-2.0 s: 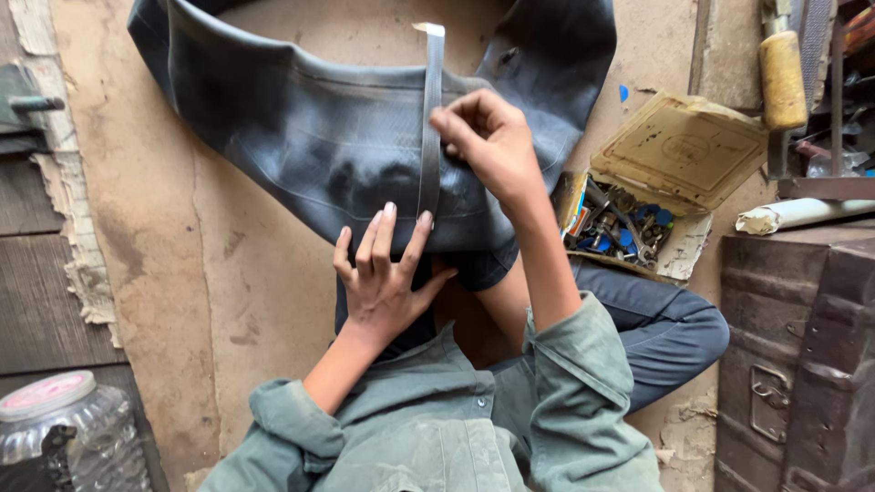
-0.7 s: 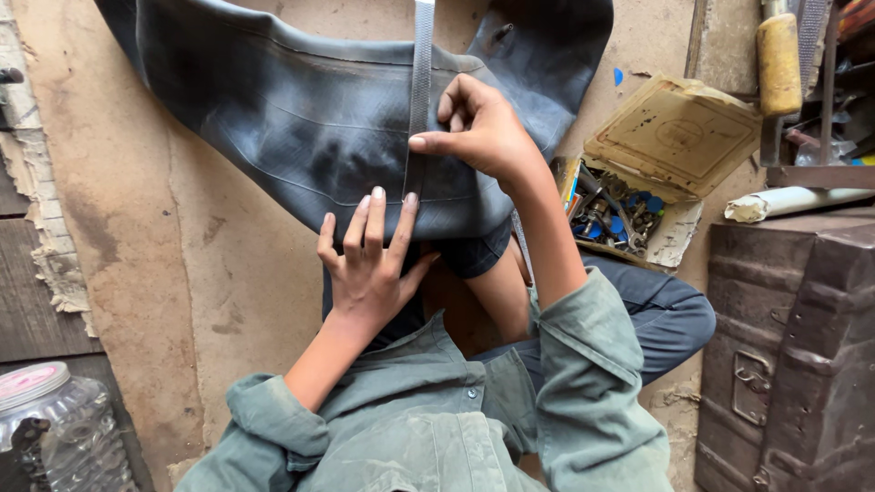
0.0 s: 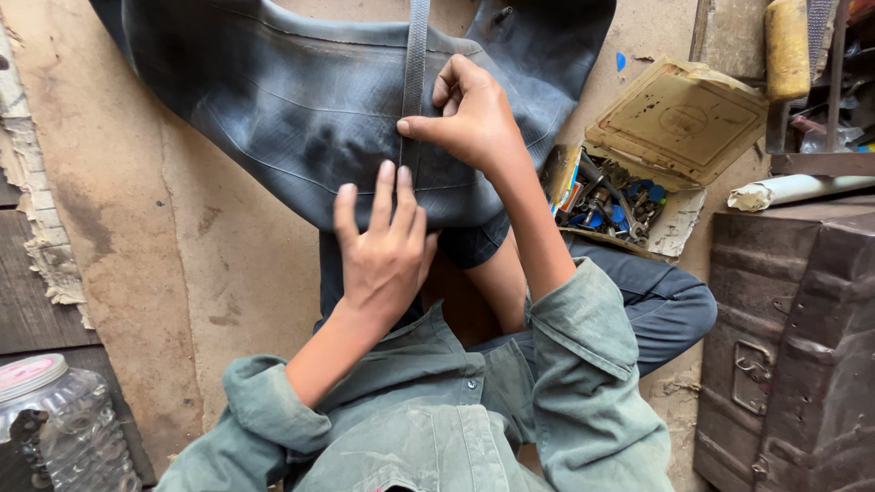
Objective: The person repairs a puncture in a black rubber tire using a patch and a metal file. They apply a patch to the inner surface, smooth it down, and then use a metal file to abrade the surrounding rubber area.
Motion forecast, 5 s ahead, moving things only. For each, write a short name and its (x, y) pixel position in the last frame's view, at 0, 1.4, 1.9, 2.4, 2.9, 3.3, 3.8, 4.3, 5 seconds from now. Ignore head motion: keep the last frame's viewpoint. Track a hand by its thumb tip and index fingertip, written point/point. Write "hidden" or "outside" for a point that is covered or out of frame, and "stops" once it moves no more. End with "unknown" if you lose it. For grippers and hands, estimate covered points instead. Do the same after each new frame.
black rubber inner tube: (358, 112) (371, 111) (371, 105) stops
rubber patch strip with white ends: (414, 82) (465, 78) (471, 117) (451, 284) (395, 274) (430, 249) (429, 244) (411, 244) (406, 235)
left hand: (428, 235)/(411, 208) (429, 233)/(420, 195) (406, 218)/(396, 232) (384, 206)/(403, 200) (408, 205)/(418, 210) (396, 183)/(398, 169) (392, 182)/(402, 187) (385, 184)/(400, 199) (389, 186)/(399, 202)
right hand: (407, 127)/(447, 103) (446, 115)/(464, 99) (452, 161)/(449, 140) (421, 255)/(432, 245) (401, 299)/(419, 236) (437, 236)/(459, 209) (425, 238)/(429, 184) (418, 219)/(408, 190) (412, 211)/(402, 205)

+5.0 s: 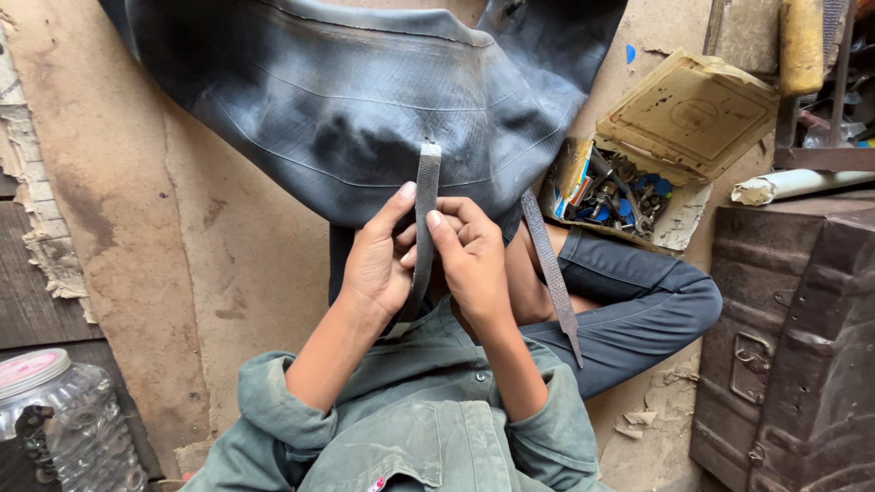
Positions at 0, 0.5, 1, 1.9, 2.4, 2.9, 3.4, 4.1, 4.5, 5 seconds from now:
black rubber inner tube: (394, 109) (390, 111) (398, 138) (372, 125) (372, 122) (369, 120) (378, 123) (371, 129) (382, 130) (381, 135)
rubber patch strip with white ends: (425, 239) (489, 242) (482, 182) (427, 165) (420, 177) (418, 182) (423, 156) (426, 103) stops
left hand: (408, 189)/(417, 204) (404, 202)/(404, 183) (402, 226)/(401, 205) (401, 217)/(391, 193) (401, 213)/(395, 193) (417, 207)/(400, 188) (414, 209)/(396, 189) (417, 209)/(394, 182) (417, 210)/(401, 184) (415, 217)/(393, 184)
right hand: (432, 216)/(421, 208) (495, 211)/(487, 211) (463, 194)/(479, 171) (426, 166)/(439, 124) (425, 174)/(438, 135) (419, 182)/(428, 137) (425, 145)/(434, 113) (423, 113)/(433, 51) (426, 197)/(420, 161) (433, 176)/(404, 133)

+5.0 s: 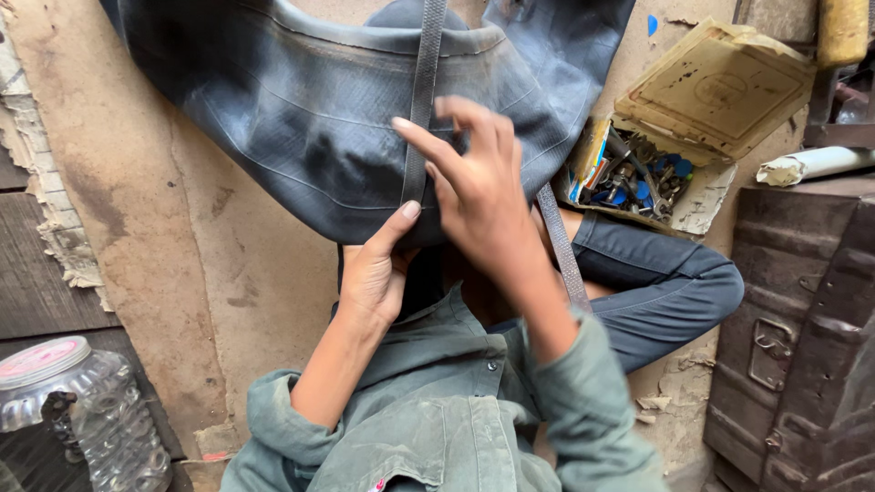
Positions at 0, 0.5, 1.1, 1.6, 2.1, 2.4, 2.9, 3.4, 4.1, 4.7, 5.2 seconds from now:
black rubber inner tube: (376, 126) (371, 135) (351, 138) (341, 145) (340, 144) (342, 142) stops
rubber patch strip with white ends: (424, 89) (428, 172) (428, 178) (434, 187) (433, 179) (432, 175) (432, 170) stops
left hand: (412, 211)/(390, 175) (418, 216)/(398, 182) (425, 222)/(409, 197) (427, 224)/(401, 191) (427, 224)/(405, 195) (422, 216)/(402, 191) (415, 213)/(406, 196) (414, 214)/(398, 193) (419, 212)/(418, 204) (420, 214)/(399, 191) (419, 214)/(404, 196)
right hand: (432, 169)/(401, 123) (437, 159)/(440, 153) (430, 149)/(436, 139) (445, 170)/(450, 159) (430, 155)/(441, 143) (430, 149)/(443, 137) (428, 151)/(446, 137) (426, 152)/(436, 135) (423, 153)/(436, 135) (433, 142)/(432, 129) (443, 147)/(442, 132)

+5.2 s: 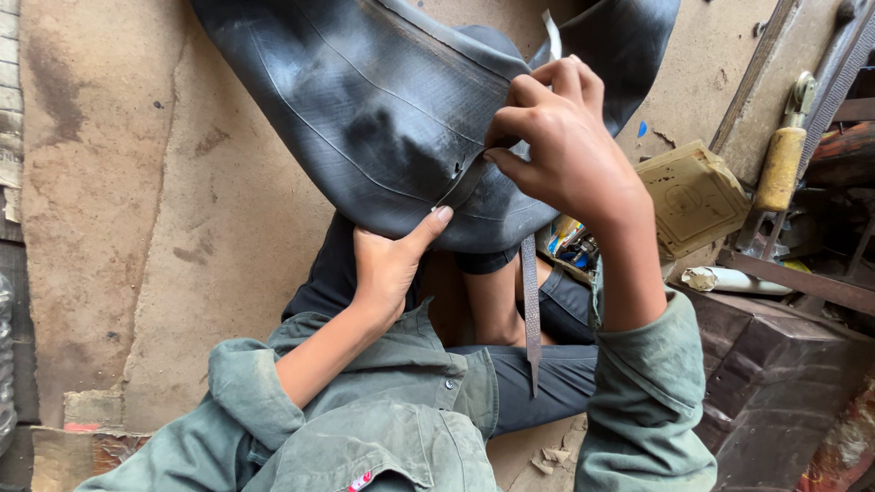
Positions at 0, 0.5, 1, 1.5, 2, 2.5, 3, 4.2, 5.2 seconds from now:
black rubber inner tube: (410, 112) (409, 112) (401, 107) (417, 112) (505, 133) stops
rubber patch strip with white ends: (473, 172) (468, 168) (461, 170) (486, 184) (534, 278) (570, 341) (568, 328) (558, 340) (552, 360)
left hand: (446, 214)/(431, 193) (445, 214)/(429, 198) (440, 215)/(425, 194) (444, 240)/(432, 237) (516, 311)/(511, 266) (564, 338)/(561, 342) (560, 331)/(558, 329) (577, 363)/(581, 348) (575, 387)/(564, 383)
right hand: (492, 159)/(496, 145) (481, 158)/(494, 133) (474, 157)/(485, 137) (513, 186)/(523, 175) (558, 292)/(565, 290) (588, 349)/(588, 325) (575, 344)/(596, 324) (584, 351)/(578, 350) (553, 418)/(593, 384)

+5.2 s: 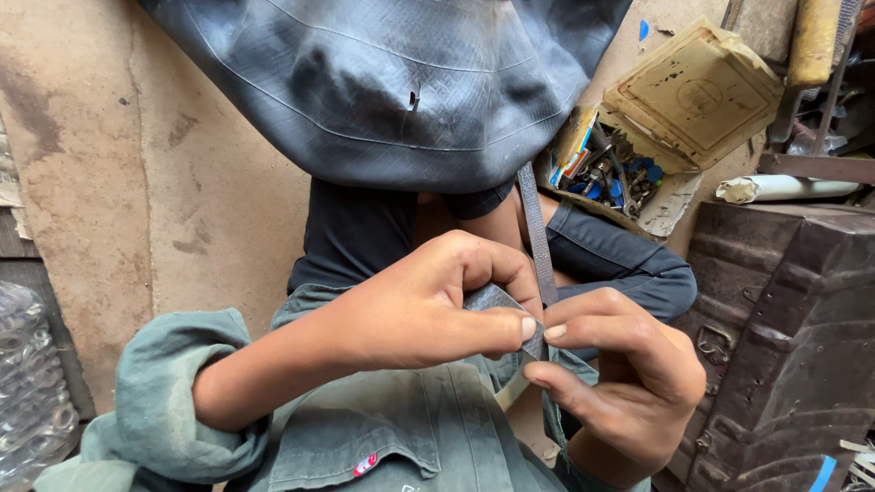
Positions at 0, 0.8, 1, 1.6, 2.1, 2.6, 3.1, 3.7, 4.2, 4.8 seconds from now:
rubber patch strip with white ends: (513, 312) (529, 339) (526, 341) (529, 327) (537, 337) (536, 334) (533, 312) (500, 319) (498, 334) (497, 322)
left hand: (531, 337)/(529, 334) (530, 327)/(535, 339) (525, 324)/(528, 340) (520, 311)/(523, 327) (547, 333)/(544, 349) (559, 364)/(551, 366) (559, 331)/(525, 309) (553, 328)/(546, 329) (554, 348)/(537, 349) (543, 343)/(525, 354)
right hand: (526, 374)/(562, 331) (523, 362)/(552, 335) (516, 361)/(543, 333) (511, 362)/(534, 340) (542, 361)/(584, 327) (559, 395)/(575, 350) (587, 352)/(584, 308) (573, 349)/(560, 325) (578, 355)/(585, 340) (601, 358)/(596, 321)

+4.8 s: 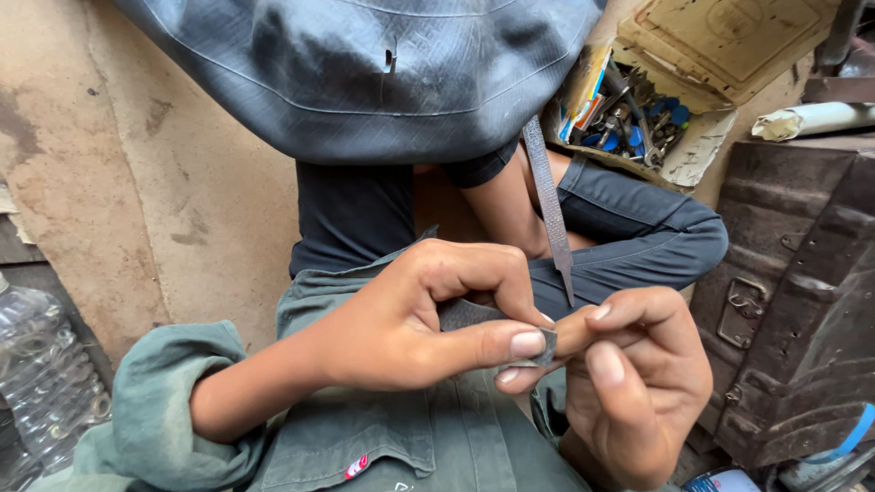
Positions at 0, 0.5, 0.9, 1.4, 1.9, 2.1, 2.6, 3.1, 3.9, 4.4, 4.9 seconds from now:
rubber patch strip with white ends: (485, 317) (485, 316) (490, 318) (498, 303) (503, 307) (506, 310) (527, 322) (515, 313) (570, 313) (557, 313) (570, 228)
left hand: (533, 345)/(516, 353) (537, 342)/(507, 350) (540, 346)/(536, 333) (531, 334)/(533, 314) (539, 340)/(536, 322) (541, 344)/(539, 325) (544, 356)/(539, 339) (551, 349)/(545, 333) (557, 312)/(529, 295) (554, 293)/(518, 299) (449, 194)/(442, 193)
right hand: (605, 353)/(600, 309) (574, 360)/(594, 332) (572, 349)/(600, 335) (564, 332)/(614, 312) (560, 335)/(569, 315) (563, 335)/(572, 321) (575, 340)/(578, 327) (581, 308)/(575, 308) (563, 350)/(594, 306) (561, 341)/(578, 306) (657, 272)/(665, 243)

